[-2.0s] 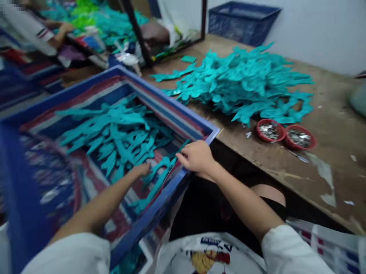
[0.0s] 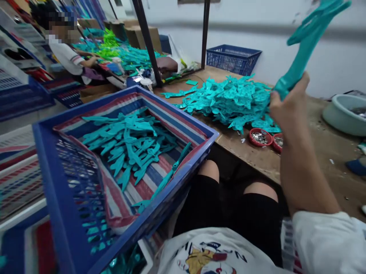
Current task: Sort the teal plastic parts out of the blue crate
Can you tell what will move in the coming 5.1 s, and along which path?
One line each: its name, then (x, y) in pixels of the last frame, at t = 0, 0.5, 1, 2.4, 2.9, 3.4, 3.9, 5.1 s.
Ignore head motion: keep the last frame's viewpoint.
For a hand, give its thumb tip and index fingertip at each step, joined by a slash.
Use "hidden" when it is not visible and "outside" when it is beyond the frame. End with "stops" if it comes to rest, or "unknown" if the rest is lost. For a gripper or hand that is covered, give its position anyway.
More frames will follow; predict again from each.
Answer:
teal plastic part: (167, 178) (167, 178) (177, 158) hidden hidden hidden hidden hidden
teal plastic part: hidden hidden hidden (158, 189) (155, 184) (153, 180) (121, 121) (108, 128)
right hand: (266, 90)/(290, 72) (188, 147)/(187, 141) (183, 151)/(186, 149) unknown

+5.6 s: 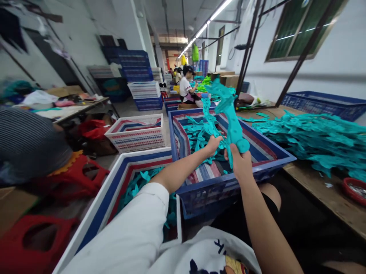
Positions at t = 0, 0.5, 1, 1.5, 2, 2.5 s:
teal plastic part: (217, 119) (217, 122) (293, 105) hidden hidden hidden
right hand: (229, 141)/(226, 151) (222, 150)/(226, 135) (290, 140)/(290, 127) (271, 133)/(282, 135) unknown

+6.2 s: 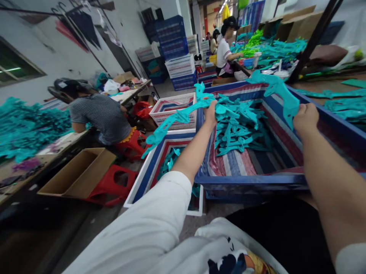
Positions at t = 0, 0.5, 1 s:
teal plastic part: hidden (211, 103) (238, 87)
teal plastic part: (280, 90) (273, 98) hidden
right hand: (298, 105)/(298, 108) (296, 96)/(290, 106) (287, 95)/(295, 91)

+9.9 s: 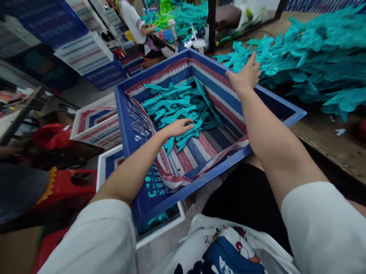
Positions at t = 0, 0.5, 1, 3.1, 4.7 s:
teal plastic part: hidden hidden (174, 128) (74, 66) hidden
right hand: (226, 72)/(250, 55) (203, 85)/(207, 83) (204, 80)/(206, 82) (235, 48)/(229, 58) (185, 127)/(184, 118)

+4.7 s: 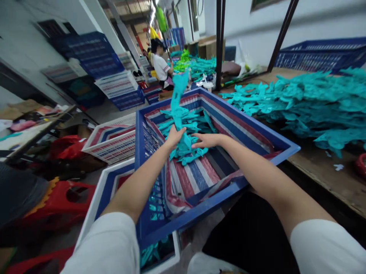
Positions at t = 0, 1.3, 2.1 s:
teal plastic part: hidden (207, 87) (207, 112)
right hand: (192, 148)/(192, 140) (215, 104)/(217, 116) (218, 110)/(218, 117)

